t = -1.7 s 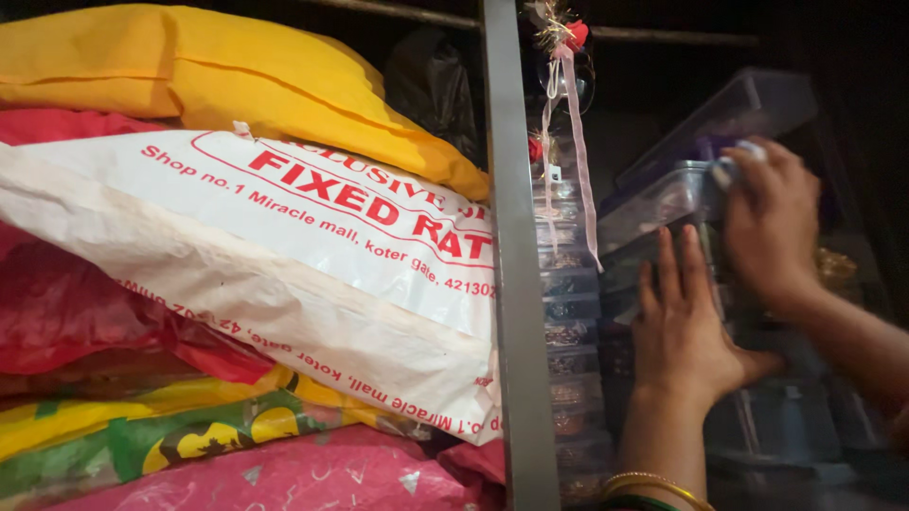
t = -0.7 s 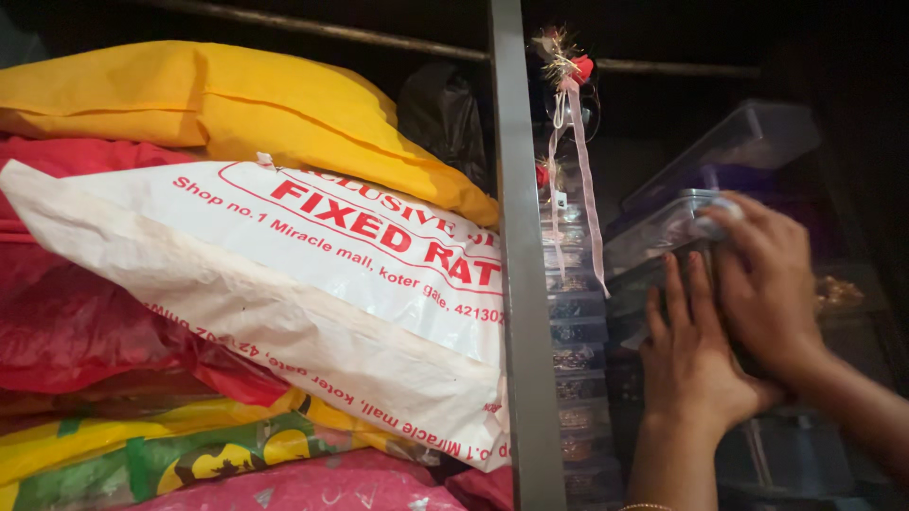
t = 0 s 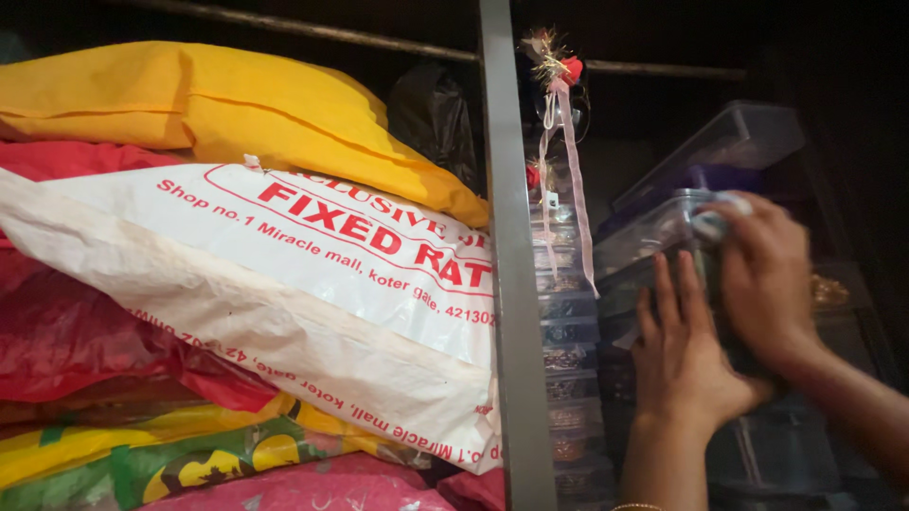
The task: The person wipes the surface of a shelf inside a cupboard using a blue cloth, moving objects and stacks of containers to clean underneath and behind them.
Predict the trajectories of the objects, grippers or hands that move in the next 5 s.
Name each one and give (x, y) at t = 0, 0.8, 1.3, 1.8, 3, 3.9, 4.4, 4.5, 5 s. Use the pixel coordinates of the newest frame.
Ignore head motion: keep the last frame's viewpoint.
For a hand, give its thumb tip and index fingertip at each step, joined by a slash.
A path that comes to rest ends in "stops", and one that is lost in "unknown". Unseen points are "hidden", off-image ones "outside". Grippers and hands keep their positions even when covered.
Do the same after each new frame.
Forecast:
blue and white cloth: (719, 214) (716, 215) (703, 212) (667, 240) (720, 211) (680, 235) (723, 214) (704, 221) (679, 233)
right hand: (728, 234)/(705, 212) (726, 236)/(704, 213) (711, 235)/(692, 208) (680, 269)/(657, 246) (725, 230)/(711, 205) (694, 272)/(673, 241) (725, 237)/(714, 207) (708, 248)/(696, 222) (687, 263)/(674, 234)

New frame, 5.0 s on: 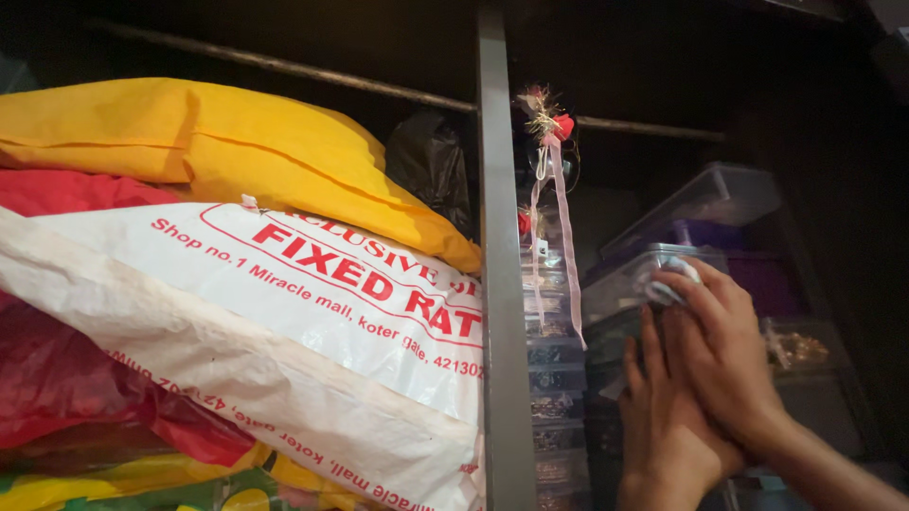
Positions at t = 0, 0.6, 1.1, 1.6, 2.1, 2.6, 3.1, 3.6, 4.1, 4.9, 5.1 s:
blue and white cloth: (669, 281) (728, 253) (694, 232) (700, 235) (675, 231) (689, 230) (684, 234) (770, 257) (772, 284) (767, 271) (764, 294)
left hand: (762, 440)/(670, 303) (766, 455)/(657, 312) (763, 449)/(654, 306) (767, 451)/(657, 306) (771, 449)/(661, 305) (771, 408)/(651, 293) (746, 381)/(650, 253) (751, 385)/(658, 260) (752, 387)/(671, 271) (751, 380)/(669, 261) (748, 378)/(647, 258)
right hand: (677, 311)/(664, 281) (734, 272)/(722, 257) (708, 240)/(694, 219) (700, 242)/(694, 245) (687, 249)/(667, 235) (691, 251)/(672, 235) (692, 252)/(675, 236) (658, 232)/(646, 234) (660, 238)/(660, 228) (644, 240)/(647, 226) (666, 253)/(649, 237)

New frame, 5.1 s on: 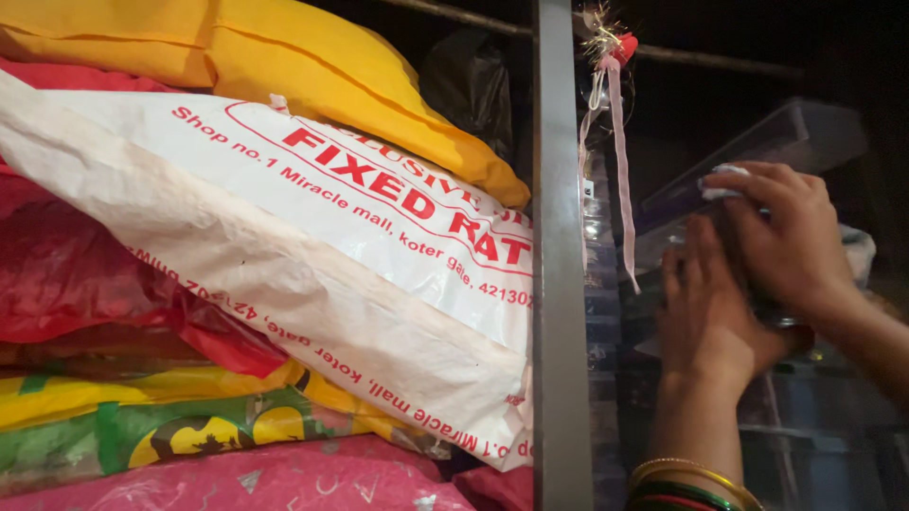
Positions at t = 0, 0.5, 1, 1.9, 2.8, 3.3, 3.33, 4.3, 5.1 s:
blue and white cloth: (849, 248) (799, 204) (769, 198) (816, 197) (817, 220) (812, 232) (812, 232) (814, 246) (820, 241)
left hand: (813, 341)/(708, 209) (808, 343)/(703, 212) (803, 342)/(713, 213) (825, 342)/(753, 211) (808, 285)/(790, 229) (814, 295)/(796, 226) (815, 294)/(796, 226) (819, 303)/(795, 224) (829, 317)/(795, 231)
right hand: (735, 200)/(716, 183) (785, 215)/(798, 198) (767, 233)/(752, 197) (822, 216)/(811, 182) (804, 239)/(811, 210) (804, 245)/(795, 222) (808, 245)/(797, 223) (825, 248)/(804, 244) (835, 242)/(810, 234)

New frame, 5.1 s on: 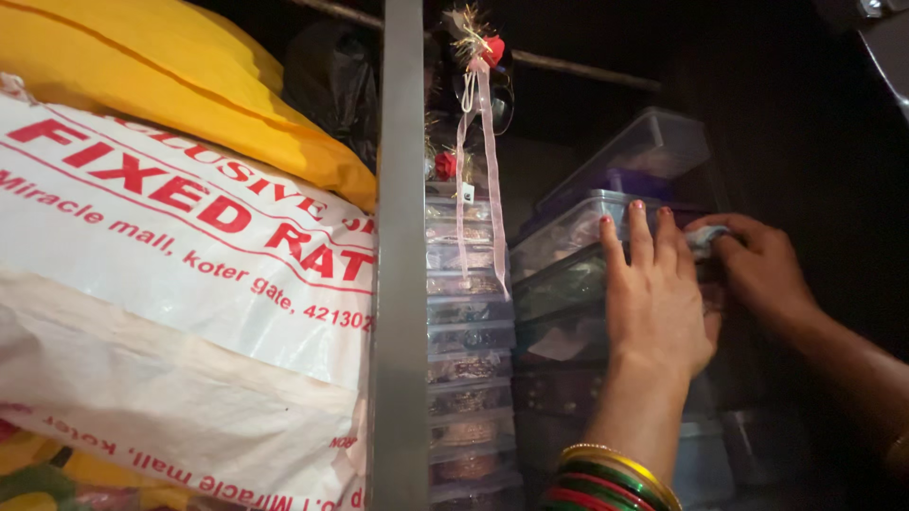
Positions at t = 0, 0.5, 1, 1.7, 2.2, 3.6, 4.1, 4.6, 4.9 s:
left hand: (716, 319)/(683, 230) (716, 323)/(687, 232) (710, 328)/(687, 231) (720, 325)/(677, 221) (715, 322)/(672, 224) (713, 316)/(670, 222) (712, 318)/(667, 219) (706, 318)/(669, 226) (711, 318)/(670, 226)

